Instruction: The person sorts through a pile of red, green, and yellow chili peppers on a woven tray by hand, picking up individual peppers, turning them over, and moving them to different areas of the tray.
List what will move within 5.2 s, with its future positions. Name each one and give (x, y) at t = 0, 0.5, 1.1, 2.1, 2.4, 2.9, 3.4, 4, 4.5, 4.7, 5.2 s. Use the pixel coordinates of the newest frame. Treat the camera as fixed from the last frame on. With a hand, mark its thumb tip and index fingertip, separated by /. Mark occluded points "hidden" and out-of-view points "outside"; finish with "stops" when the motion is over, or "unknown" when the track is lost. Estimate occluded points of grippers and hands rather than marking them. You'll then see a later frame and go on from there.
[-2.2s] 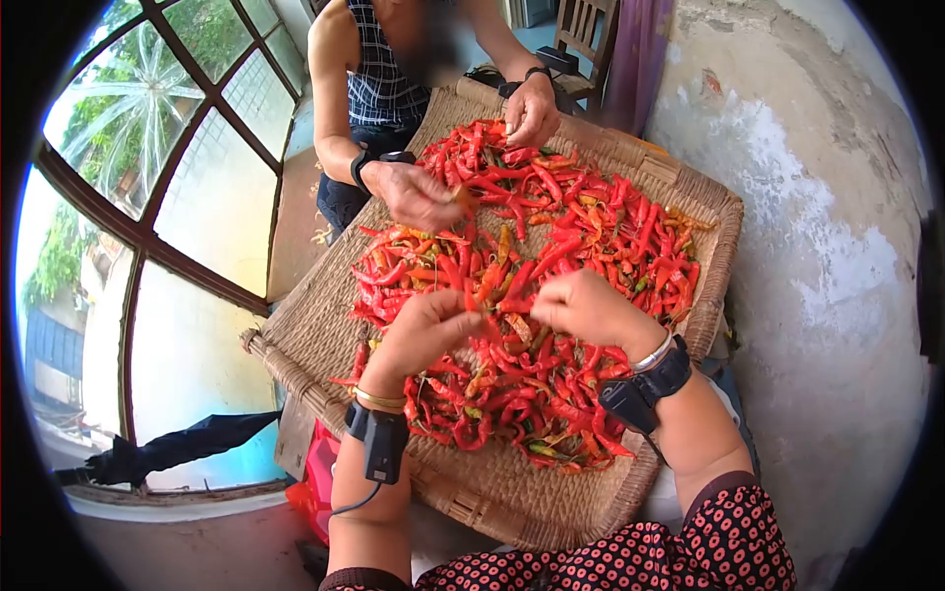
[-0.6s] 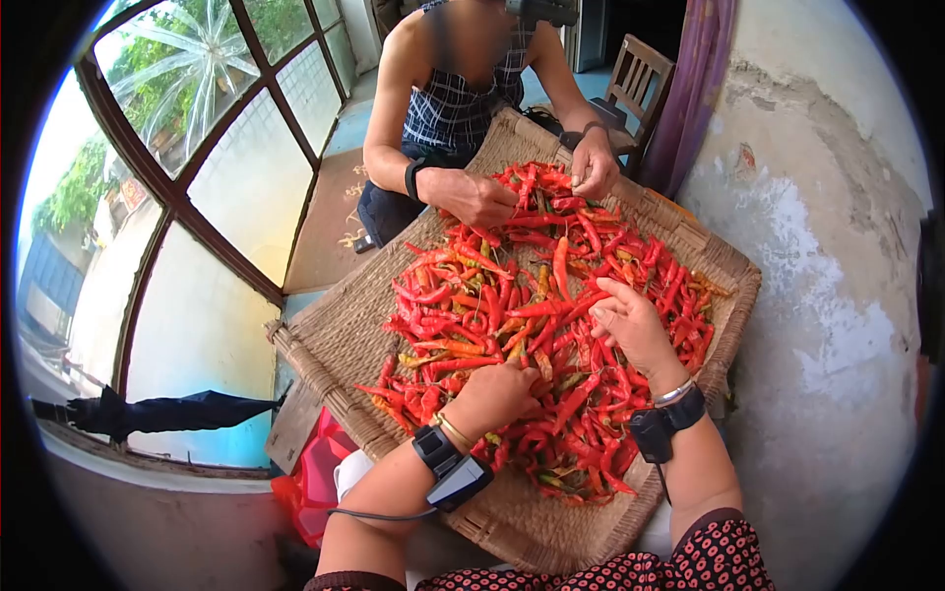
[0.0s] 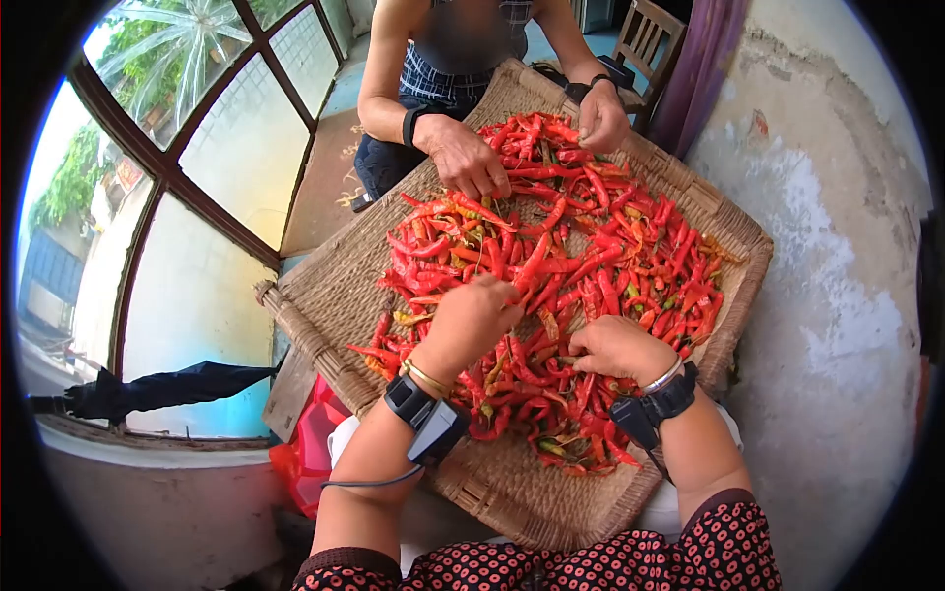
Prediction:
plump red chili pepper: (530, 266) (557, 272) (557, 272) (557, 272) (557, 272) (557, 272) (557, 272) (557, 272) hidden hidden hidden
olive green chili pepper: hidden hidden (549, 353) (520, 201) hidden hidden hidden hidden hidden hidden hidden
curved red chili pepper: hidden hidden hidden hidden hidden hidden hidden (520, 289) (526, 242) hidden hidden
left hand: (518, 325)/(516, 311) (456, 294)/(448, 281) (447, 243)/(452, 249) (495, 257)/(497, 236) (490, 287)/(481, 265) (451, 305)/(443, 293) (502, 262)/(501, 244) (526, 334)/(520, 325) (511, 256)/(522, 256) (515, 292)/(518, 260) (514, 327)/(510, 316)
right hand: (580, 369)/(582, 358) (581, 372)/(587, 359) (577, 357)/(574, 349) (576, 314)/(575, 311) (569, 325)/(568, 318) (567, 329)/(567, 324) (563, 334)/(563, 329) (560, 337)/(562, 323) (563, 311)/(568, 300) (567, 312)/(574, 287) (558, 330)/(574, 322)

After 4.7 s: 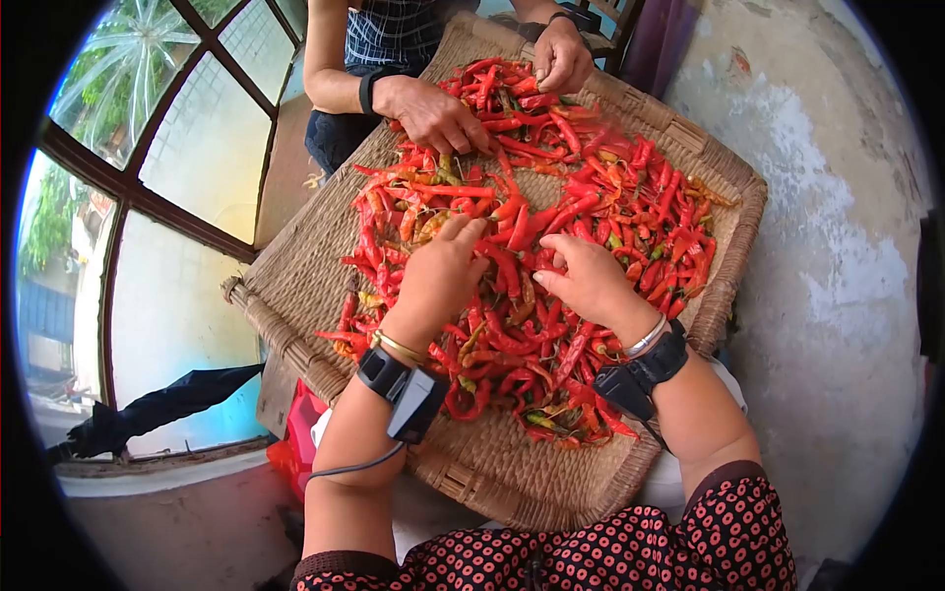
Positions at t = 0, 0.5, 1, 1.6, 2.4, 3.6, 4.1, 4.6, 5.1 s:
long red chili pepper: hidden hidden hidden hidden hidden (514, 234) (539, 201) hidden hidden
left hand: (480, 256)/(479, 220) (481, 296)/(477, 284) (489, 320)/(483, 309) (481, 332)/(469, 320) unknown
right hand: (541, 273)/(547, 244) (535, 293)/(551, 282) (576, 218)/(571, 196) (518, 267)/(496, 240) (527, 245)/(529, 230) (537, 241)/(547, 237) (542, 204)/(532, 194) (491, 287)/(470, 254) (528, 254)/(536, 265)

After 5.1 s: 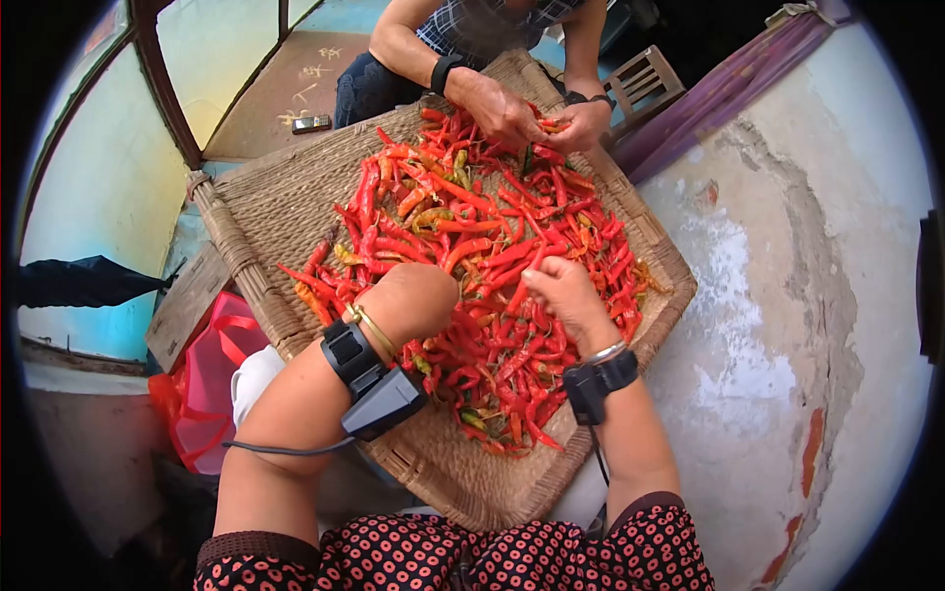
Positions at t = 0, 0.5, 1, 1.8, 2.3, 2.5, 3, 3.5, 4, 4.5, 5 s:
bright red chili pepper: hidden hidden hidden hidden (529, 262) (537, 211) hidden hidden hidden hidden hidden
yellow-orange chili pepper: hidden hidden hidden hidden (488, 257) (468, 224) (468, 224) (468, 224) (468, 224) (489, 225) (501, 202)
arched red chili pepper: hidden hidden hidden hidden hidden hidden (502, 323) (500, 314) (524, 261) hidden hidden
left hand: (442, 322)/(428, 310) (445, 328)/(429, 314) (435, 315)/(428, 311) (447, 323)/(439, 311) (447, 322)/(441, 311) (449, 322)/(441, 313) (478, 323)/(473, 315) (474, 323)/(469, 321) (501, 267)/(490, 280) (503, 248)/(495, 231) (520, 224)/(509, 205)
right hand: (525, 270)/(527, 282) (518, 265)/(510, 240) (539, 262)/(539, 254) (514, 289)/(516, 280) (550, 268)/(549, 271) (557, 225)/(552, 224) (520, 328)/(508, 306) (550, 302)/(550, 295) (540, 304)/(543, 301) (539, 308)/(547, 302) (549, 304)/(558, 303)

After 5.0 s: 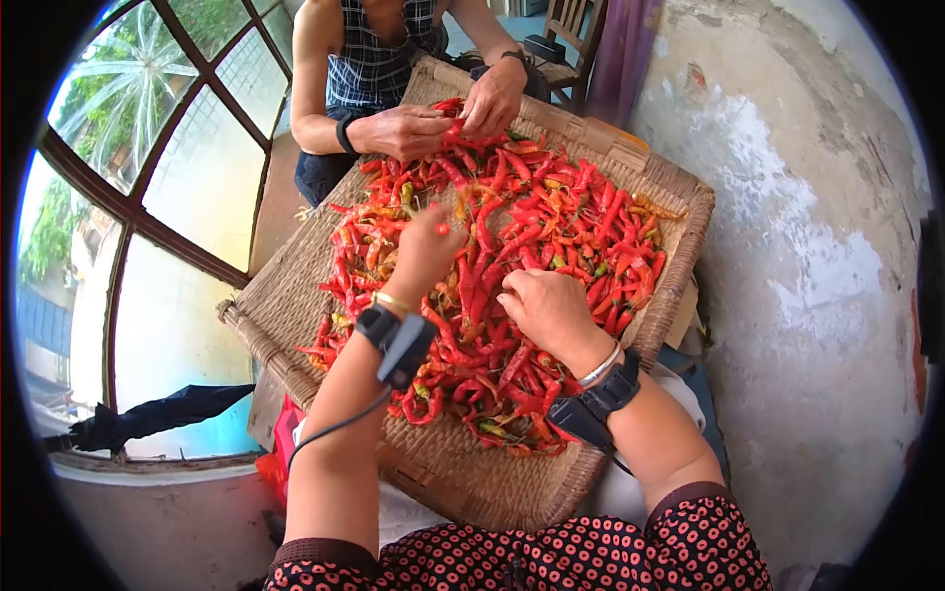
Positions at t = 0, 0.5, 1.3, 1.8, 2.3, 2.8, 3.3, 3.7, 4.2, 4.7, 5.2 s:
slender red chili pepper: hidden hidden hidden hidden (467, 336) (471, 341) (457, 251) hidden hidden hidden hidden
tapered red chili pepper: hidden hidden hidden hidden hidden hidden (490, 313) (484, 303) (484, 305) (488, 309) (468, 344)
left hand: (462, 228)/(448, 216) (467, 305)/(464, 290) (463, 230)/(463, 242) (458, 289)/(454, 278) (446, 338)/(454, 324) (456, 357)/(460, 344) (446, 280)/(446, 281) (432, 220)/(426, 206) (429, 274)/(422, 268) (461, 280)/(458, 256) (443, 337)/(444, 335)
right hand: (503, 299)/(517, 292) (510, 300)/(521, 292) (503, 308)/(515, 299) (505, 305)/(515, 295) (531, 349)/(526, 336) (532, 339)/(531, 340) (525, 317)/(516, 311) (516, 312)/(517, 306) (507, 317)/(507, 306) (503, 322)/(505, 314) (491, 323)/(494, 321)

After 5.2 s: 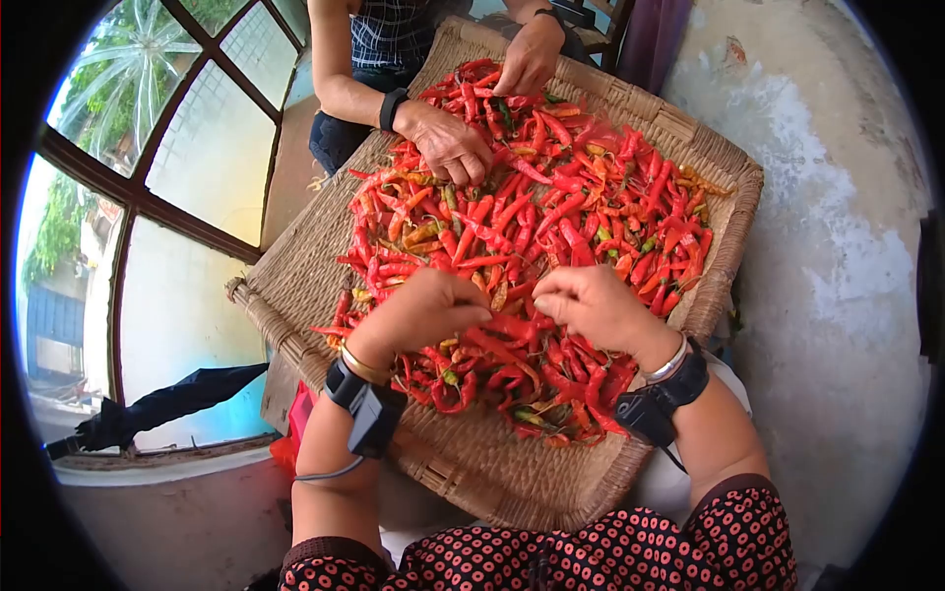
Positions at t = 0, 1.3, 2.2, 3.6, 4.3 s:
left hand: (482, 319)/(482, 316) (505, 336)/(511, 326) (433, 253)/(423, 237) (492, 283)/(493, 263) (463, 225)/(467, 242)
right hand: (539, 303)/(540, 301) (535, 331)/(536, 320) (547, 320)/(552, 306) (559, 347)/(560, 325) (541, 342)/(544, 330)

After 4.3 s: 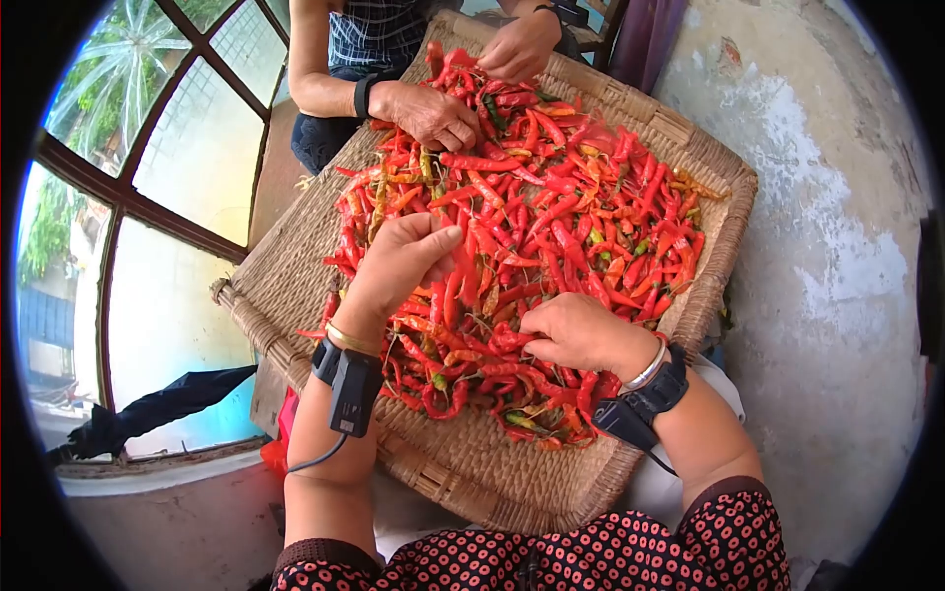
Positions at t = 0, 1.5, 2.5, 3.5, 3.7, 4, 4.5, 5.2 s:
dark red dried chili pepper: hidden (506, 262) (505, 262) (485, 254) (485, 254) (485, 254) (485, 254) hidden
thick red chili pepper: hidden (514, 362) (514, 362) (517, 368) (519, 350) (463, 182) (471, 169) (471, 169)
left hand: (454, 228)/(458, 246) (468, 276)/(462, 260) (473, 272)/(469, 263) (486, 357)/(488, 346) (481, 346)/(486, 334) (437, 212)/(442, 201) (463, 291)/(447, 286) (429, 283)/(423, 293)
right hand: (533, 347)/(536, 334) (544, 269)/(535, 273) (534, 281)/(530, 284) (512, 298)/(503, 283) (516, 312)/(508, 295) (519, 325)/(520, 309) (521, 353)/(527, 334) (540, 354)/(530, 352)

